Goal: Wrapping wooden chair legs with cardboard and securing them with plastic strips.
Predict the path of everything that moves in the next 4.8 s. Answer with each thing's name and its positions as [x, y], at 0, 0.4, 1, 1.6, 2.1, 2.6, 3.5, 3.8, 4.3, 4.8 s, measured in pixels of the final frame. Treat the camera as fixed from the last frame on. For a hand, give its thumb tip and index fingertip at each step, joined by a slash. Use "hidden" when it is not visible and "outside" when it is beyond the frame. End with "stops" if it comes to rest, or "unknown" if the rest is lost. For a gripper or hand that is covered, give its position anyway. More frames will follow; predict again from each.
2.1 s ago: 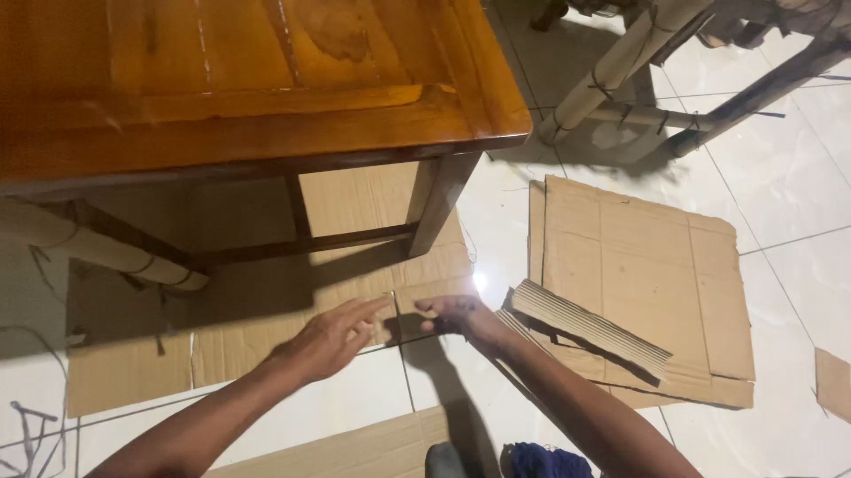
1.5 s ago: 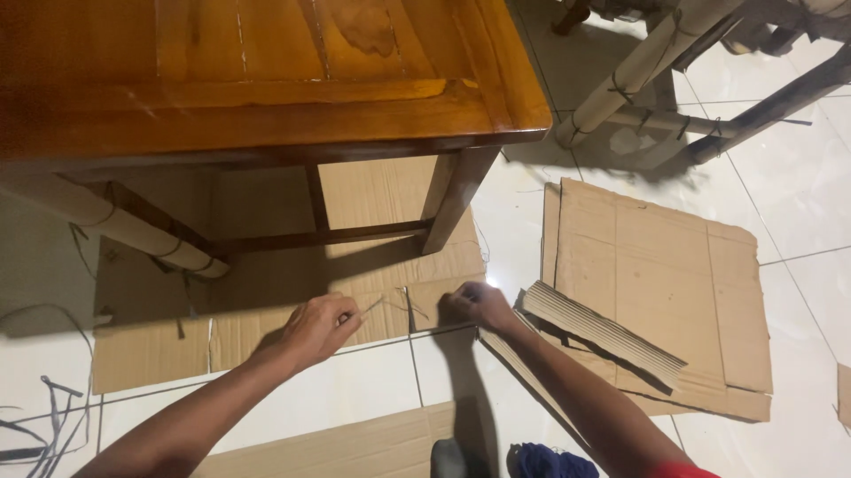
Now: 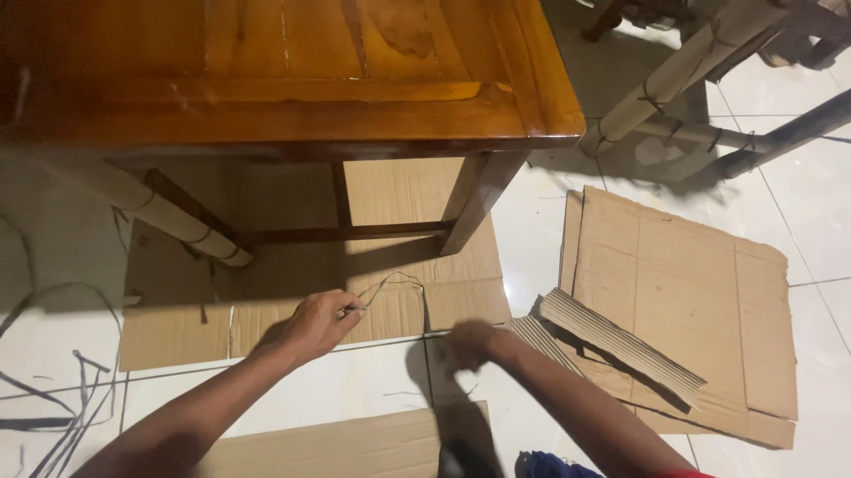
thin dark plastic strip: [392, 276] [379, 312] [385, 297] [385, 302] [408, 340] [429, 379] [489, 386] stops
narrow corrugated cardboard strip: [622, 345] [622, 345] [622, 345] [622, 345] [622, 345] [622, 345] [587, 322] [471, 305] [337, 272] [326, 253]
left hand: [356, 318]/[358, 316] [364, 321]/[362, 323] [325, 314]/[326, 321] [292, 319]/[291, 329] [338, 383]/[338, 385] [392, 433]/[391, 435] [451, 344]/[462, 325] [423, 323]/[429, 314] [273, 274]/[272, 279] [297, 266]/[308, 230]
right hand: [459, 376]/[459, 371] [392, 317]/[384, 305] [437, 297]/[442, 302] [470, 287]/[474, 294] [498, 286]/[499, 289] [543, 351]/[547, 347] [560, 335]/[550, 323] [462, 331]/[458, 332] [434, 283]/[422, 262] [400, 254]/[396, 238]

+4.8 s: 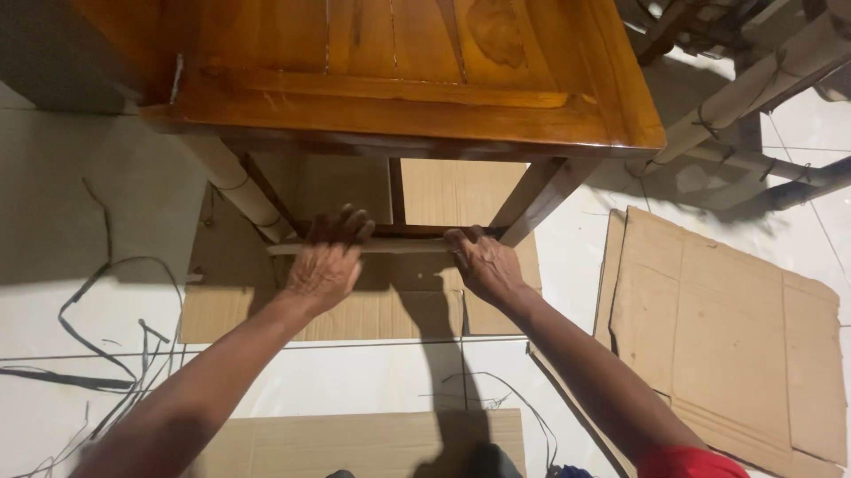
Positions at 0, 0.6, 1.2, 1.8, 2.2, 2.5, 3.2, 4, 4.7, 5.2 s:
thin dark plastic strip: [513, 390] [513, 390] [513, 390] [513, 390] [513, 390] [513, 390] [513, 390] [559, 429] [521, 351] [471, 322]
narrow corrugated cardboard strip: [383, 246] [389, 229] [397, 223] [398, 230] [401, 229] [396, 234] [406, 233] [408, 238] [413, 230] [409, 224]
left hand: [350, 257]/[365, 223] [370, 222]/[387, 201] [377, 216]/[380, 202] [365, 245]/[364, 229] [378, 248]/[365, 233] [378, 254]/[364, 239] [447, 251]/[448, 232] [448, 249]/[446, 239] [466, 241]/[449, 240] [464, 239]/[445, 242]
right hand: [449, 252]/[446, 237] [448, 244]/[445, 210] [442, 244]/[431, 217] [453, 241]/[452, 232] [451, 245]/[450, 237] [451, 249]/[450, 243] [456, 246]/[458, 237] [523, 355]/[518, 349] [508, 289]/[506, 293] [472, 277]/[467, 283]

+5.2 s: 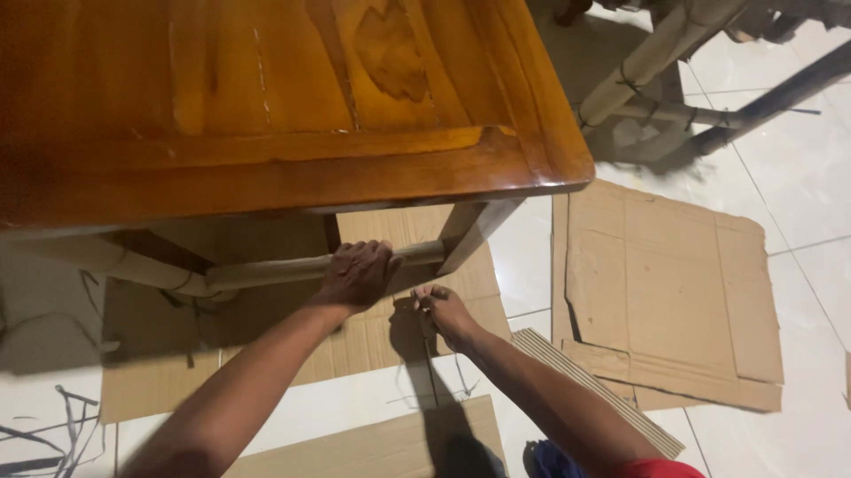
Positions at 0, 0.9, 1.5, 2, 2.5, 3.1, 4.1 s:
thin dark plastic strip: [428, 332] [407, 270] [399, 255] [398, 242] [403, 261] [403, 254] [400, 250]
left hand: [401, 258]/[382, 261] [391, 278]/[392, 254] [406, 261]/[393, 245] [401, 247]/[392, 251] [404, 254]/[397, 260] [399, 262]/[394, 264] [398, 267]/[398, 268]
right hand: [418, 292]/[414, 299] [404, 282]/[401, 278] [409, 279]/[403, 274] [408, 280]/[401, 287] [407, 279]/[403, 291] [409, 246]/[398, 256] [386, 226]/[384, 227]

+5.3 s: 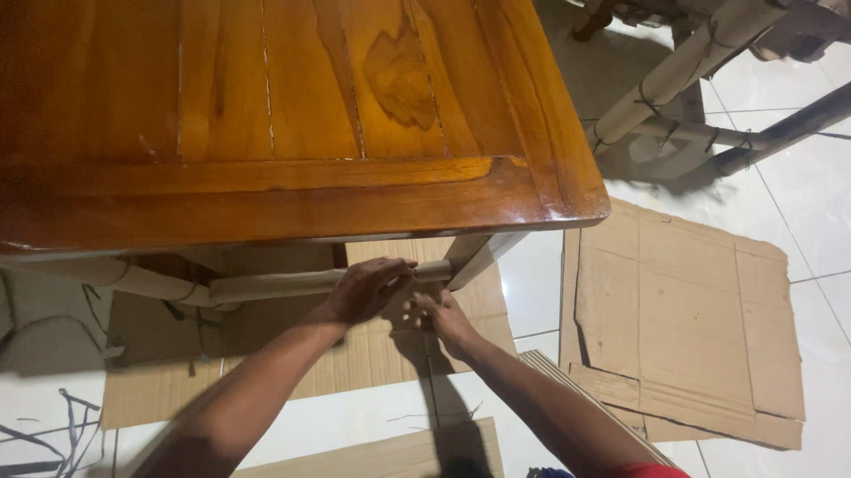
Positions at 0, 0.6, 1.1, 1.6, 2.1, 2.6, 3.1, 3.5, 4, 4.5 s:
right hand: [412, 294]/[420, 296] [413, 299]/[413, 315] [410, 308]/[415, 310] [414, 296]/[413, 293] [416, 297]/[419, 293] [418, 294]/[413, 291] [421, 289]/[429, 290] [416, 293]/[414, 287] [414, 289]/[408, 294] [411, 285]/[408, 286]

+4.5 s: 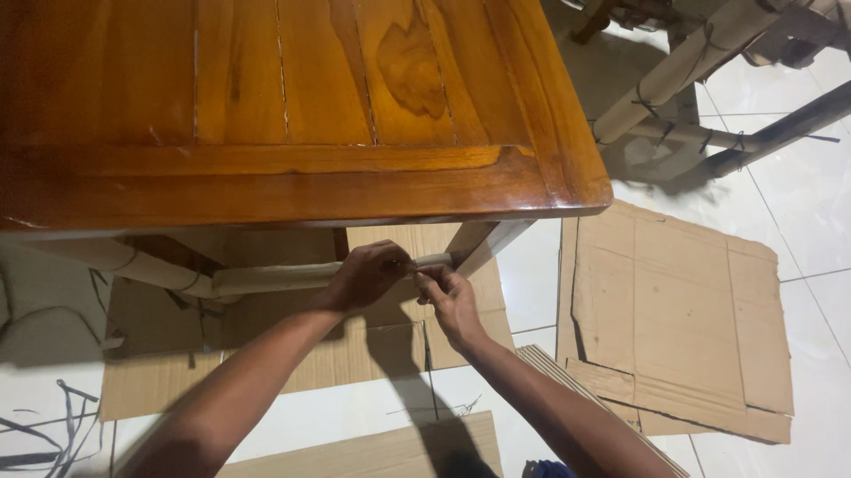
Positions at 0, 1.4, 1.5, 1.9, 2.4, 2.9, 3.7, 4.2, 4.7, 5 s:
right hand: [417, 275]/[413, 277] [427, 286]/[419, 286] [426, 289]/[419, 291] [421, 298]/[428, 302] [427, 291]/[423, 297] [424, 290]/[421, 291] [416, 283]/[418, 303] [406, 280]/[418, 295] [416, 275]/[414, 272] [418, 275]/[416, 270]

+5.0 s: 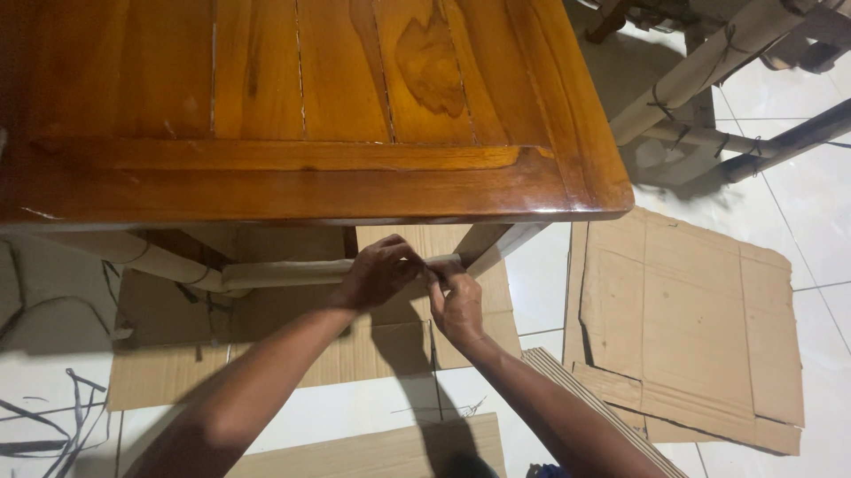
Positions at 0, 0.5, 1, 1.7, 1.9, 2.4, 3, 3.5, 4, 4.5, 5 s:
left hand: [420, 268]/[419, 267] [421, 271]/[414, 268] [422, 270]/[415, 267] [419, 267]/[418, 267] [418, 265]/[414, 264] [418, 270]/[418, 268] [417, 266]/[413, 262] [415, 263]/[411, 261] [408, 266]/[412, 259] [405, 266]/[414, 264] [388, 271]/[392, 262]
right hand: [426, 274]/[425, 269] [420, 272]/[426, 271] [419, 271]/[420, 267] [419, 274]/[421, 284] [420, 276]/[418, 287] [424, 274]/[420, 277] [429, 281]/[426, 283] [430, 285]/[427, 292] [426, 311]/[425, 314] [431, 318]/[430, 320] [434, 323]/[432, 325]

